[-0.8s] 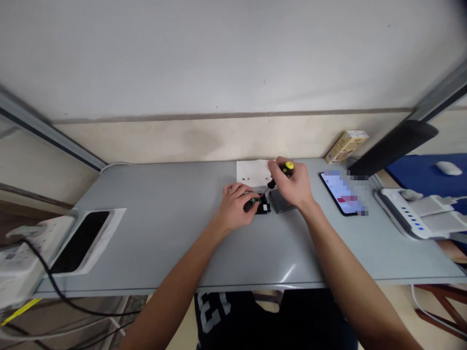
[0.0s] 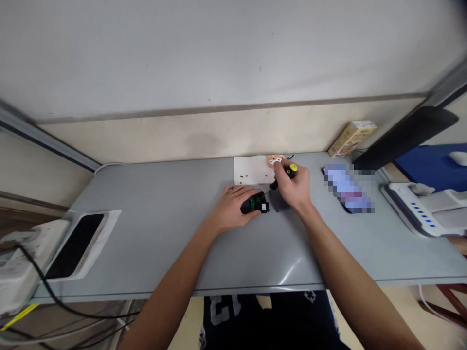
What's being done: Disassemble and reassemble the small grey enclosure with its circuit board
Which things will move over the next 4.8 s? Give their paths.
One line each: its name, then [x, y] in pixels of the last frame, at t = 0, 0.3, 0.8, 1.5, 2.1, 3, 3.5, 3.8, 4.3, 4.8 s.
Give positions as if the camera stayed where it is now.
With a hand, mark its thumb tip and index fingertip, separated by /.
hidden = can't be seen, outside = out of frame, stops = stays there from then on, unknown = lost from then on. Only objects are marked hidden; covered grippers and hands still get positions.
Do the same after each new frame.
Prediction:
left hand: [259, 211]/[262, 194] [260, 212]/[263, 194] [260, 211]/[262, 194] [243, 197]/[245, 193] [239, 196]/[241, 194] [260, 211]/[263, 195] [260, 207]/[261, 195] [255, 200]/[255, 200] [254, 199]/[254, 199] [261, 212]/[264, 193]

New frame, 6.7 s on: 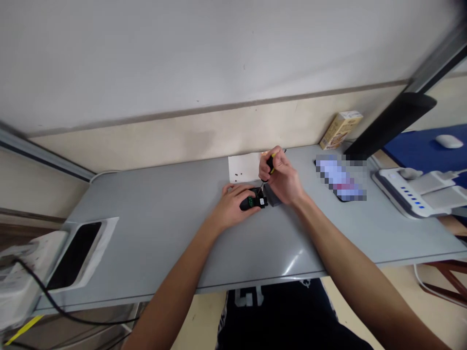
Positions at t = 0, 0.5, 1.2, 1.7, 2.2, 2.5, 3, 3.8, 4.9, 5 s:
black and yellow screwdriver: [269, 166] [266, 168] [267, 173] [266, 171] [270, 170] [280, 164] [281, 163] [269, 169] [271, 167] [279, 161]
right hand: [275, 152]/[273, 162] [271, 155]/[271, 165] [272, 156]/[265, 163] [272, 153]/[269, 161] [278, 148]/[267, 156] [272, 153]/[272, 167] [273, 153]/[273, 162] [276, 150]/[266, 157] [273, 154]/[269, 161] [286, 147]/[279, 153]

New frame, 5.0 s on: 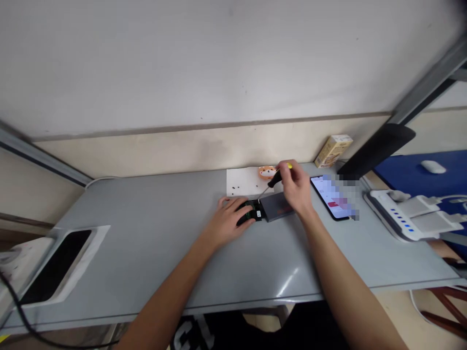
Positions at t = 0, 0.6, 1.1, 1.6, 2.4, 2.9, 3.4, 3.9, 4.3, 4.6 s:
black and yellow screwdriver: [276, 179] [276, 175] [267, 180] [267, 179] [267, 180] [265, 181] [258, 186] [257, 188] [242, 186] [238, 185]
left hand: [253, 219]/[254, 212] [239, 204]/[242, 200] [237, 202]/[239, 202] [238, 201]/[239, 202] [237, 199]/[238, 201] [234, 200]/[236, 192] [230, 201]/[236, 200] [234, 205]/[238, 206] stops
right hand: [282, 166]/[276, 171] [289, 162]/[280, 168] [278, 166]/[269, 173] [282, 164]/[271, 173] [283, 164]/[272, 173] [277, 167]/[268, 174] [267, 174]/[262, 179] [262, 177]/[259, 181] [236, 177]/[243, 181] [228, 173]/[243, 177]

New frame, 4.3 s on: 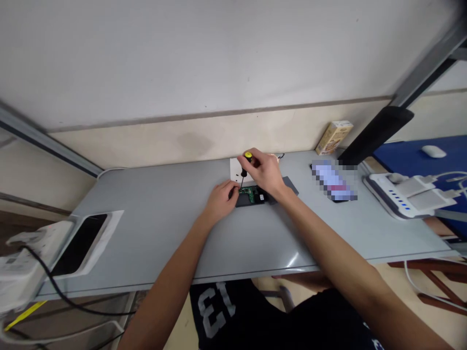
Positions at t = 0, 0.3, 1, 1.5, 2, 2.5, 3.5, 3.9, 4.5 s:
black and yellow screwdriver: [244, 168] [241, 167] [251, 162] [242, 165] [247, 166] [248, 166] [247, 167] [251, 163] [254, 168]
right hand: [239, 158]/[246, 164] [231, 155]/[246, 160] [246, 149]/[249, 158] [248, 148]/[238, 153] [252, 148]/[248, 154] [254, 147]/[251, 156] [248, 152]/[250, 155] [258, 144]/[248, 150] [253, 150]/[260, 158]

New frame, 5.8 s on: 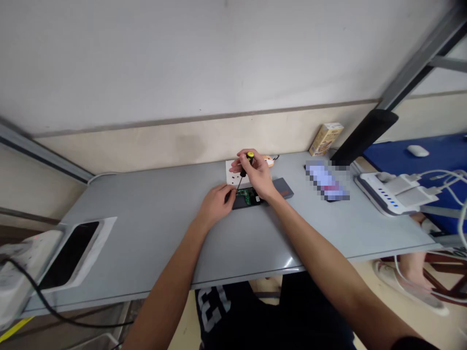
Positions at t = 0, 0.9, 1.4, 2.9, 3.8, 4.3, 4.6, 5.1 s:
black and yellow screwdriver: [244, 170] [278, 185] [257, 195] [269, 174] [270, 174] [260, 178] [258, 178] [269, 170]
grey enclosure cover: [282, 189] [266, 193] [248, 196] [249, 185] stops
left hand: [235, 192]/[239, 192] [241, 212]/[241, 185] [244, 212]/[243, 181] [224, 181]/[232, 182] [232, 192]/[237, 192] [217, 184]/[222, 187] [214, 184]/[219, 186] [234, 195]/[240, 190]
right hand: [244, 153]/[240, 154] [272, 200]/[268, 189] [252, 210]/[246, 193] [277, 162]/[267, 171] [277, 163]/[269, 171] [263, 174]/[258, 176] [262, 174]/[258, 176] [280, 162]/[271, 168]

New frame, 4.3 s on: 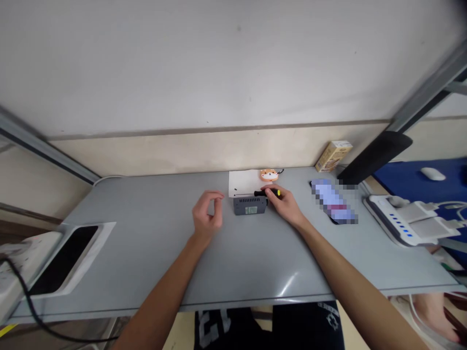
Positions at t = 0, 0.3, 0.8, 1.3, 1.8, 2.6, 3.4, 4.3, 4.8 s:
black and yellow screwdriver: [263, 193] [261, 193] [273, 187] [291, 190] [291, 191] [290, 191] [290, 191] [289, 189] [293, 188]
grey enclosure cover: [250, 200] [250, 200] [252, 200] [262, 202] stops
left hand: [218, 199]/[223, 202] [215, 199]/[220, 201] [236, 210]/[242, 205] [253, 205]/[257, 204] [256, 207]/[260, 203] [258, 207]/[263, 201] [260, 204]/[262, 203] [258, 201]/[258, 200] [257, 200]/[259, 197]
right hand: [267, 190]/[261, 191] [265, 191]/[261, 191] [284, 179]/[275, 184] [298, 179]/[297, 183] [299, 179]/[298, 183] [296, 181]/[295, 186] [298, 179]/[298, 185] [297, 178]/[296, 184] [301, 177]/[299, 184]

